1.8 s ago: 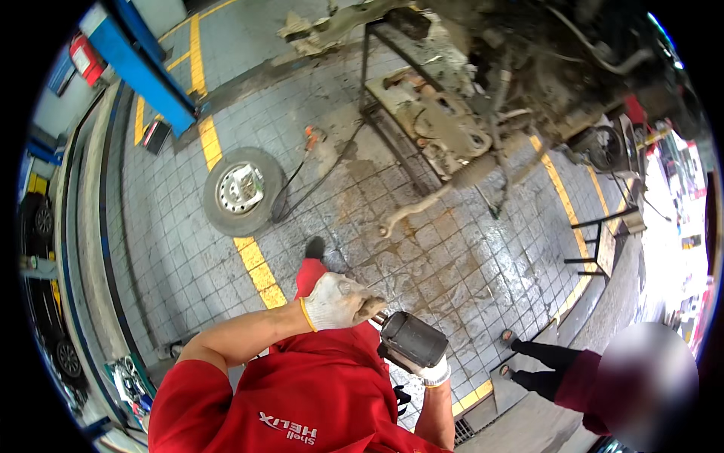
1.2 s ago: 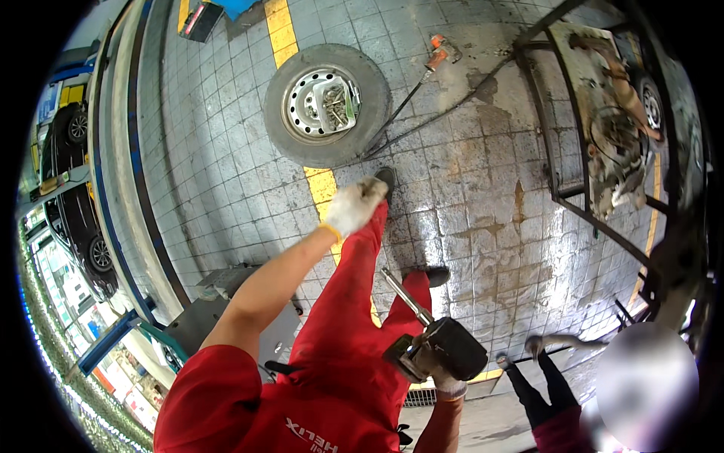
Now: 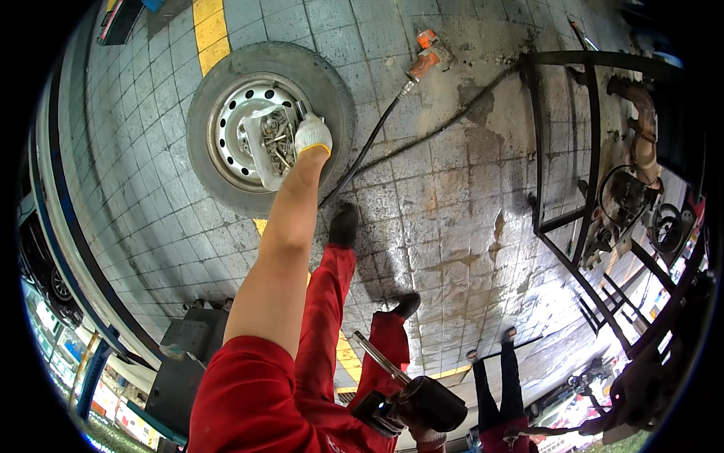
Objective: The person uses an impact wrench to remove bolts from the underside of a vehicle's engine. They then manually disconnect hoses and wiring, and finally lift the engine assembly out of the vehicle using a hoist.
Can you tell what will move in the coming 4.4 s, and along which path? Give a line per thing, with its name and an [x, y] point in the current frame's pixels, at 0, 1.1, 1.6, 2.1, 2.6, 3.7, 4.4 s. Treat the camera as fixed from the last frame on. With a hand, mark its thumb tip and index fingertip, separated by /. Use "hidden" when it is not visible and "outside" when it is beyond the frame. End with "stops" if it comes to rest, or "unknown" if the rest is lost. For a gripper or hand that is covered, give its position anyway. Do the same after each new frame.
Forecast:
black cordless impact wrench: [425, 405] outside outside outside outside hidden hidden
short chrome extension bar: [380, 357] [437, 452] outside outside outside hidden hidden
left hand: [317, 121]/[310, 122] outside outside outside unknown
right hand: [392, 409]/[395, 399] outside outside outside outside unknown

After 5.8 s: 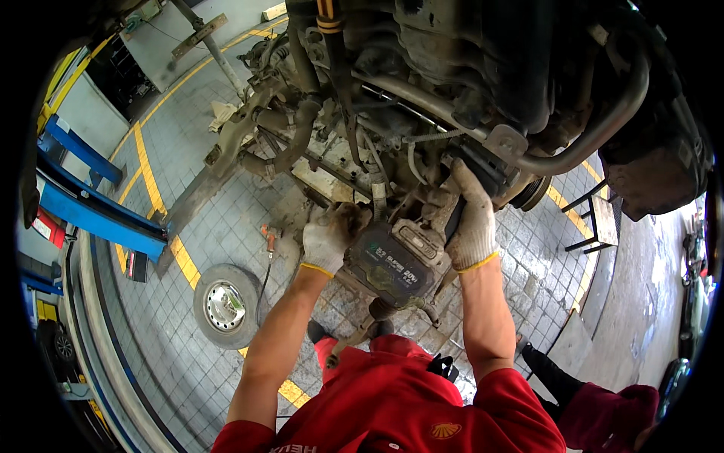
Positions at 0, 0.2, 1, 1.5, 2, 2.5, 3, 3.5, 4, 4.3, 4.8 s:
black cordless impact wrench: [460, 187] [462, 191] [467, 197] [489, 240] [428, 365] [249, 337] [173, 243] [202, 170] [219, 152] [227, 141] [248, 126]
short chrome extension bar: [425, 119] [428, 124] [432, 129] [462, 161] [460, 278] [248, 261] [208, 192] [221, 129] [266, 124] [270, 121] [291, 118]
deep chrome socket: [382, 95] [386, 97] [385, 99] [421, 116] [442, 202] [241, 219] [248, 164] [268, 142] [289, 122] [288, 121] [309, 126]
left hand: [360, 217]/[350, 215] [364, 220]/[355, 216] [363, 213]/[351, 214] [365, 210]/[341, 217] [327, 276]/[324, 252] [252, 377]/[244, 332] [167, 252]/[192, 232] [183, 163]/[213, 152] [205, 146]/[235, 148] [217, 138]/[242, 143] [243, 150]/[240, 113]
right hand: [461, 164]/[444, 157] [459, 168]/[445, 166] [471, 178]/[455, 167] [497, 227]/[478, 216] [447, 367]/[438, 334] [220, 373]/[247, 320] [204, 275]/[210, 238] [333, 228]/[360, 212] [313, 242]/[351, 220] [302, 243]/[344, 227] [313, 245]/[349, 232]

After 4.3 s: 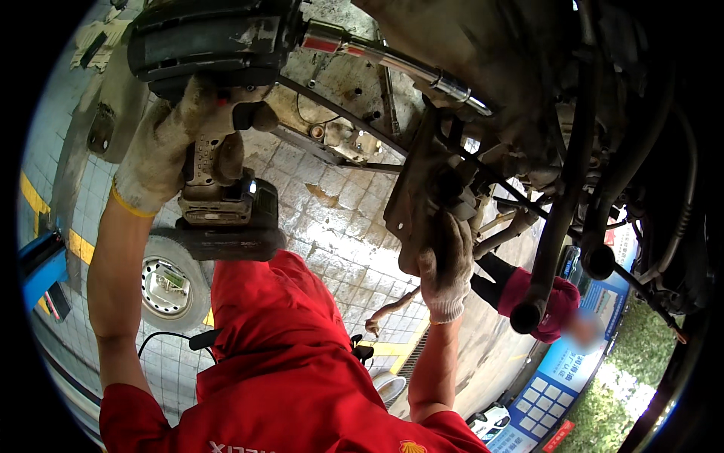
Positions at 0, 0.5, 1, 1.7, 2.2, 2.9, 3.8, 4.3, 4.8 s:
black cordless impact wrench: [215, 85] [247, 39] [246, 29] [246, 33] [250, 18] [225, 41] [275, 73] [309, 81] [318, 49]
short chrome extension bar: [371, 52] [379, 44] [381, 63] [371, 62] [377, 46] [365, 66] [338, 47] hidden hidden
deep chrome socket: [463, 95] [459, 97] [461, 114] [454, 116] [460, 100] [458, 108] [375, 54] hidden hidden
left hand: [202, 86]/[241, 79] [220, 88]/[246, 10] [231, 58]/[236, 27] [230, 62]/[238, 24] [236, 29]/[262, 42] [223, 80]/[249, 62] [292, 48]/[298, 75] [349, 27]/[343, 38] [401, 103]/[394, 87]
right hand: [420, 249]/[449, 214] [425, 244]/[448, 216] [425, 245]/[446, 216] [427, 243]/[447, 215] stops

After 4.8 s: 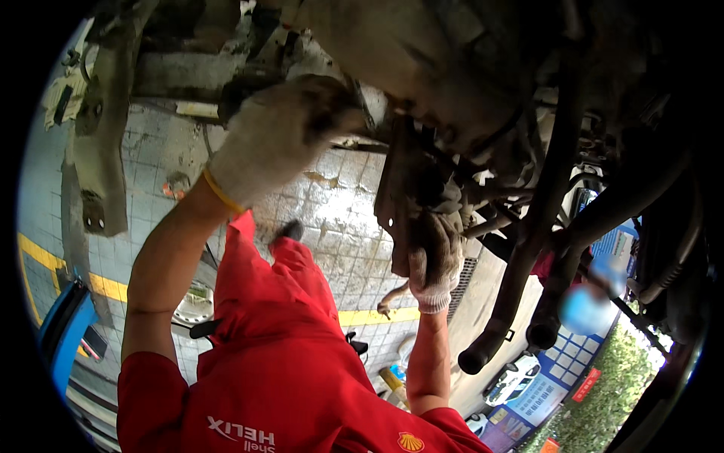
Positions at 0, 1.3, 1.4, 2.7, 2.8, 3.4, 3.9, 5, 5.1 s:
black cordless impact wrench: [249, 91] [293, 114] [286, 110] [266, 79] [268, 82] [222, 81] [253, 82] [240, 75] [233, 72]
left hand: [351, 125]/[345, 101] [395, 36]/[385, 40] [384, 32]/[376, 37] [303, 10]/outside [291, 21]/[300, 1] [206, 5]/outside [260, 2]/outside [234, 72]/[224, 70] [233, 70]/[207, 58]
right hand: [417, 247]/[434, 216] [524, 138]/[519, 122] [527, 133]/[517, 118] [465, 99]/[461, 81] [467, 100]/[458, 84] [486, 108]/[474, 96] [474, 107]/[478, 77] [512, 123]/[504, 101] [521, 146]/[509, 122]

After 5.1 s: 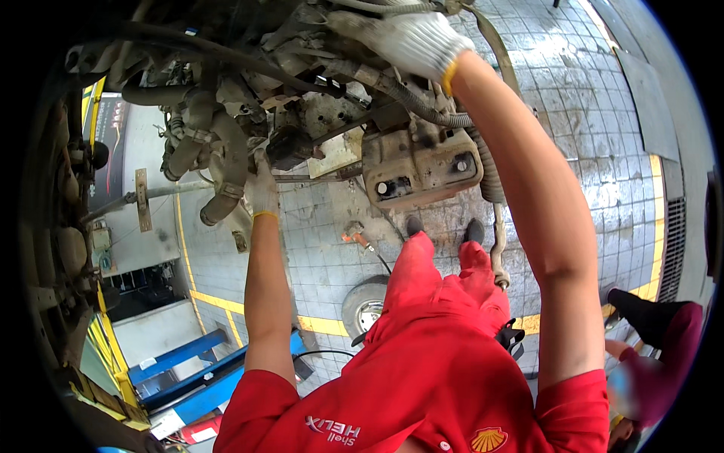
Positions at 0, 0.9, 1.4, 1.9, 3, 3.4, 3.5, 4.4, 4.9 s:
black cordless impact wrench: [287, 148] [283, 131] [268, 150] [278, 227] [358, 226] [392, 259] [389, 258] [443, 318] [484, 342]
short chrome extension bar: hidden hidden [326, 80] [266, 152] [307, 212] hidden hidden hidden hidden
long chrome extension bar with socket: hidden hidden hidden hidden [357, 102] [357, 102] [357, 102] [361, 97] [412, 147]
left hand: [258, 155]/[251, 157] [293, 115]/[295, 124] [276, 131]/[285, 139] [283, 239]/[286, 229] [315, 234]/[304, 202] [290, 187]/[281, 180] [295, 167]/[285, 160] [359, 86]/[355, 82] [325, 146]/[332, 130]
right hand: [336, 27]/[339, 21] [484, 291]/[485, 281] [448, 287]/[451, 276] [382, 279]/[387, 264] [355, 239]/[347, 231] [383, 280]/[384, 253] [397, 282]/[398, 256] [430, 336]/[450, 306] [465, 354]/[484, 323]

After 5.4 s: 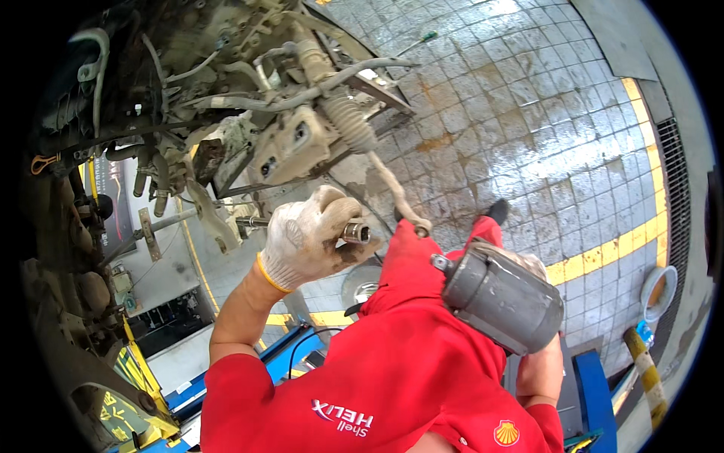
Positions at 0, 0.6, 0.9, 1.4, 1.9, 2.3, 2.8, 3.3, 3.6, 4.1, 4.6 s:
black cordless impact wrench: [501, 301] [539, 248] [544, 145] outside outside outside outside outside outside outside outside
long chrome extension bar with socket: [303, 228] [357, 180] [315, 97] [334, 10] outside outside [240, 8] [238, 6] [237, 8] [227, 14] [215, 28]
left hand: [365, 242]/[351, 218] [442, 224]/[453, 202] [437, 93]/[441, 69] outside [208, 121]/[196, 143] [207, 120]/[202, 138] [206, 118]/[216, 126] [211, 126]/[216, 129] [208, 119]/[212, 116] [200, 95]/[210, 90] [196, 84]/[203, 79]
right hand: [490, 284]/[474, 258] [538, 262]/[501, 210] [521, 165]/[509, 146] outside outside outside outside outside outside outside outside

